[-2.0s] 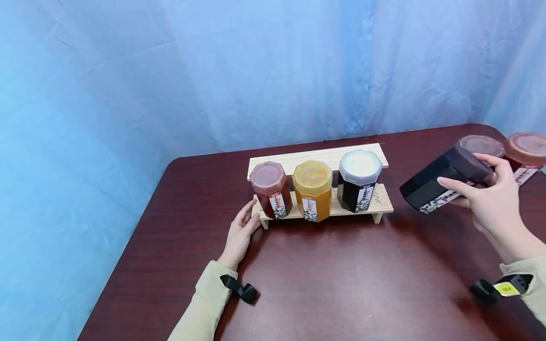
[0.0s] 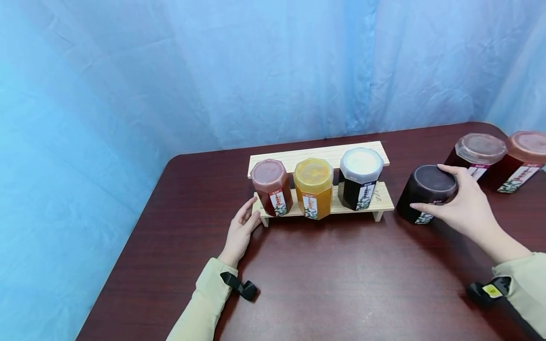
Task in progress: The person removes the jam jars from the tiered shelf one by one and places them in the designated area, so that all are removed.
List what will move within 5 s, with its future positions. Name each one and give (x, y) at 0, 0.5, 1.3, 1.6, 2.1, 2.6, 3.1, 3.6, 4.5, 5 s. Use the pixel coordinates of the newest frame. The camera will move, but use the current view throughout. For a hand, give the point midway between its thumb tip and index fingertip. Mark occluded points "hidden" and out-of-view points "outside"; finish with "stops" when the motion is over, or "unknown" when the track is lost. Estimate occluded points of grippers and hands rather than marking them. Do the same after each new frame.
dark jam jar with dark top: (426, 194) (426, 195) (425, 192) (423, 188) (421, 181) (422, 173) (422, 166) stops
right hand: (429, 184) (434, 187) (435, 188) (433, 183) (432, 175) (432, 165) (432, 158) (431, 155) (431, 157) (434, 164)

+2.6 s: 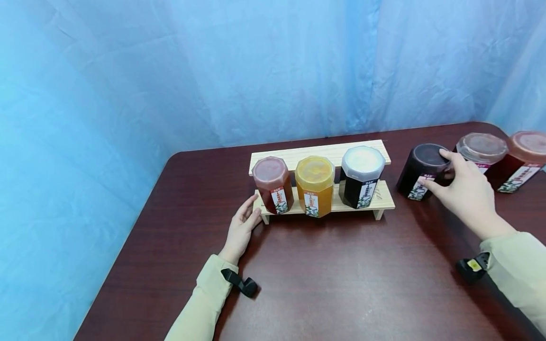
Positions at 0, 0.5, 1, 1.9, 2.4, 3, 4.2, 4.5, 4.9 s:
right hand: (433, 164) (433, 157) (432, 154) (433, 156) (435, 164) (423, 176) (401, 182) (397, 182) (393, 174)

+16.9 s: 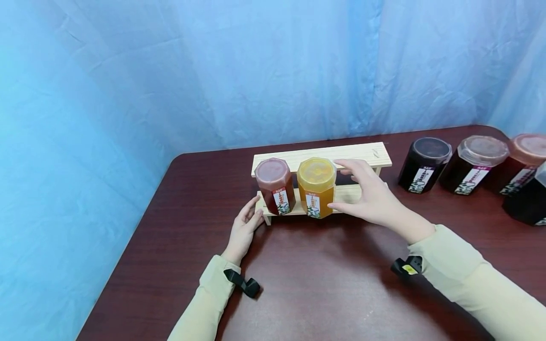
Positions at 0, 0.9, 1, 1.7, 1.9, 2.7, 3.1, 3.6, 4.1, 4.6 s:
yellow jam jar: (317, 188) (317, 188) (317, 188) (317, 188) (317, 189) (318, 189) (322, 192) (330, 196) (352, 200) (368, 202)
right hand: (336, 183) (328, 185) (328, 186) (325, 186) (324, 185) (326, 187) (330, 190) (339, 192) (359, 198) (376, 199)

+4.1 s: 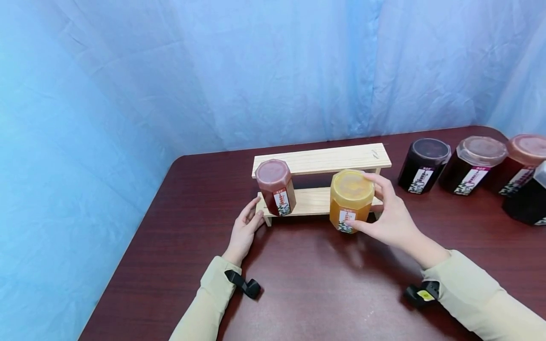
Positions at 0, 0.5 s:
yellow jam jar: (352, 201) (368, 202)
right hand: (359, 198) (376, 200)

